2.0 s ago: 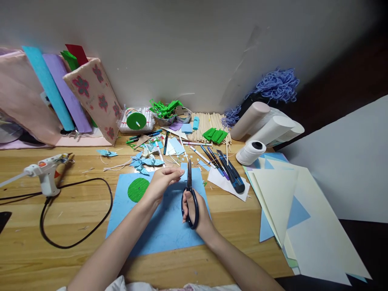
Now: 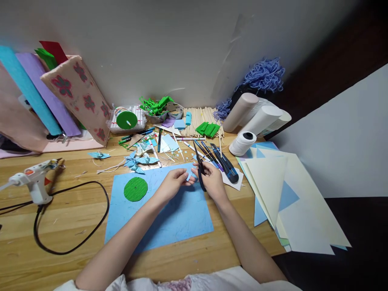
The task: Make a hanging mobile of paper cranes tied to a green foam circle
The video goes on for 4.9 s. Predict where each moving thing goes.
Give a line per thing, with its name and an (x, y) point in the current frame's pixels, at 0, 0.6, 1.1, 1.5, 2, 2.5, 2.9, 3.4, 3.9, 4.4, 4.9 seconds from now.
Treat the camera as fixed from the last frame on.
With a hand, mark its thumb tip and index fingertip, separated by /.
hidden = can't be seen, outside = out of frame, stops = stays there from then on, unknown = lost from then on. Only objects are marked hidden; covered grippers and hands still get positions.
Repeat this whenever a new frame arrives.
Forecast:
black-handled scissors: (200, 167) (202, 167) (198, 171) (206, 167) (191, 181) (183, 193) (182, 193) (182, 196) (179, 198) (194, 174) (198, 172)
small light blue paper piece: (190, 175) (190, 174) (191, 174) (192, 170) (174, 157) (172, 166) (172, 167) (172, 169) (170, 175) (180, 172) (188, 174)
left hand: (196, 173)/(194, 179) (194, 171)/(195, 179) (194, 169)/(194, 178) (193, 168)/(191, 168) (173, 157)/(170, 157) (176, 165)/(172, 165) (175, 166)/(172, 166) (175, 168)/(171, 169) (171, 172)/(167, 173) (180, 172)/(177, 172) (170, 171)/(169, 169)
right hand: (192, 169)/(194, 167) (194, 170)/(192, 166) (193, 174)/(192, 172) (195, 168)/(197, 169) (191, 180)/(181, 187) (180, 190)/(174, 200) (180, 190)/(174, 200) (173, 195)/(177, 204) (170, 195)/(175, 207) (183, 176)/(184, 179) (187, 174)/(189, 175)

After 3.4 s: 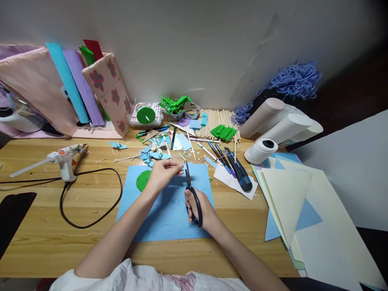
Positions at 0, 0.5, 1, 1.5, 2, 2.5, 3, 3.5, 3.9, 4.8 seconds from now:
black-handled scissors: (192, 194) (188, 196) (206, 174) (210, 173) (206, 174) (203, 175) (200, 176) (205, 174) (205, 174) (212, 172)
small light blue paper piece: (185, 167) (181, 172) (192, 170) (200, 173) (194, 173) (194, 175) (192, 177) (196, 174) (196, 174) (200, 170)
left hand: (188, 165)/(183, 166) (183, 169)/(179, 170) (192, 170)/(189, 170) (181, 168)/(180, 166) (187, 171)/(187, 172) (192, 174)/(192, 178) (191, 176)/(191, 180) (178, 164)/(176, 163) (181, 164)/(180, 164) (185, 156)/(190, 154)
right hand: (183, 191)/(185, 201) (180, 191)/(183, 204) (195, 174)/(195, 178) (199, 173)/(201, 175) (196, 175)/(199, 176) (198, 176)/(198, 179) (195, 177)/(196, 179) (198, 175)/(200, 177) (198, 175)/(201, 176) (200, 173)/(203, 174)

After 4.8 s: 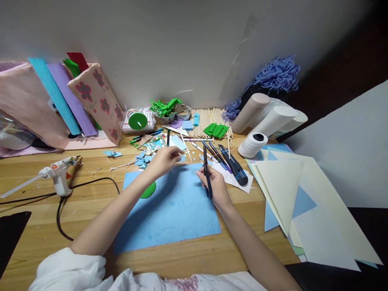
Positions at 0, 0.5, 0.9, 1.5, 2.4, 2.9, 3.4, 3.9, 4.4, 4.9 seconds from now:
black-handled scissors: (207, 171) (210, 169) (211, 170) (207, 172) (199, 178) (199, 178) (200, 178) (204, 174) (207, 173) (209, 174)
small light blue paper piece: (195, 171) (197, 167) (199, 168) (197, 169) (191, 177) (193, 179) (191, 181) (193, 178) stops
left hand: (180, 158)/(184, 155) (194, 171)/(197, 167) (200, 176)/(198, 164) (201, 175)/(202, 165) (197, 179)/(197, 172) (191, 177)/(194, 182) (192, 181)/(196, 185) (173, 172)/(174, 167) (183, 174)/(180, 174) (197, 174)/(193, 173)
right hand: (196, 173)/(199, 173) (198, 170)/(201, 171) (200, 169)/(203, 169) (198, 171)/(199, 173) (191, 184)/(191, 177) (189, 182)/(190, 173) (189, 182)/(189, 176) (192, 177)/(197, 175) (195, 174)/(199, 172) (199, 174)/(202, 173)

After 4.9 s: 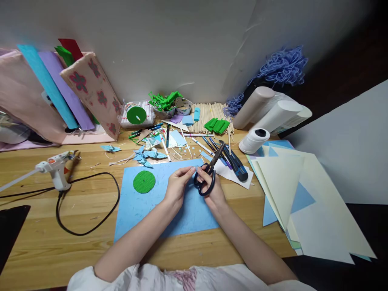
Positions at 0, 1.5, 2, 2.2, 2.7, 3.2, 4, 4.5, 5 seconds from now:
black-handled scissors: (209, 169) (212, 167) (208, 167) (201, 175) (190, 190) (189, 193) (191, 194) (195, 187) (203, 165)
small light blue paper piece: (195, 171) (196, 168) (194, 167) (178, 160) (178, 167) (179, 171) (182, 176) (182, 176) (193, 170)
left hand: (197, 169)/(193, 168) (197, 171)/(194, 170) (192, 167)/(191, 168) (177, 160)/(176, 162) (180, 166)/(178, 167) (180, 168)/(179, 170) (181, 174)/(180, 174) (183, 172)/(181, 174) (193, 171)/(193, 172)
right hand: (198, 169)/(202, 168) (201, 166)/(205, 167) (201, 164)/(198, 168) (200, 169)/(189, 179) (187, 188)/(181, 199) (183, 191)/(184, 204) (182, 194)/(190, 207) (186, 184)/(188, 195) (192, 168)/(193, 168)

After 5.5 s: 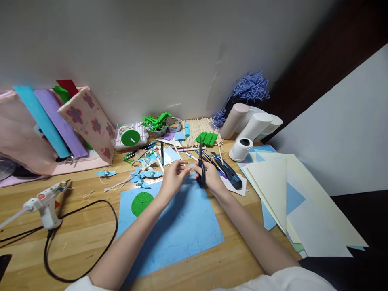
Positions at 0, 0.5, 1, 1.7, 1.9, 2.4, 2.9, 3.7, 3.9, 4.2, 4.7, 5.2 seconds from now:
black-handled scissors: (201, 163) (203, 163) (199, 178) (199, 182) (198, 184) (202, 178) (208, 174) (206, 176) stops
left hand: (192, 169)/(190, 165) (195, 167)/(192, 169) (189, 159)/(188, 164) (191, 163)/(189, 168) (190, 165)/(190, 167) (185, 164)/(186, 166) (184, 187)/(181, 181) (183, 188)/(184, 185) (181, 186)/(182, 187) (181, 185)/(180, 187) (186, 182)/(185, 181) (181, 179)/(182, 179)
right hand: (192, 165)/(193, 167) (193, 163)/(194, 166) (202, 170)/(192, 187) (192, 181)/(197, 192) (190, 182)/(196, 193) (200, 168)/(197, 184) (207, 164)/(202, 180) (205, 167)/(200, 182) stops

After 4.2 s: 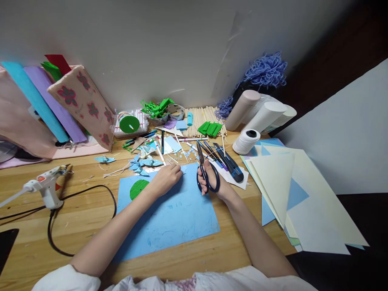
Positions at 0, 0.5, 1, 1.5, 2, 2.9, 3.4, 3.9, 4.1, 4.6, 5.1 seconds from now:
black-handled scissors: (204, 168) (204, 168) (204, 168) (202, 166) (200, 167) (197, 172) (196, 173) (197, 172) stops
small light blue paper piece: hidden hidden hidden (186, 170) (189, 173) (187, 175) (186, 183) (187, 177) stops
left hand: (180, 175)/(179, 177) (184, 173)/(184, 171) (180, 169)/(181, 170) (188, 169)/(186, 172) (192, 177)/(188, 172) (188, 178)/(190, 176) (188, 179)/(188, 190) (191, 185)/(189, 174) (190, 184)/(190, 178) (189, 183)/(191, 179) (187, 180)/(186, 175)
right hand: (205, 159)/(198, 174) (205, 159)/(198, 174) (203, 159)/(198, 174) (188, 170)/(191, 169) (188, 171)/(192, 173) (187, 179)/(189, 179) (186, 183)/(188, 182) (187, 180)/(191, 181) (186, 181)/(191, 183) (187, 181)/(191, 183) (188, 178)/(190, 180)

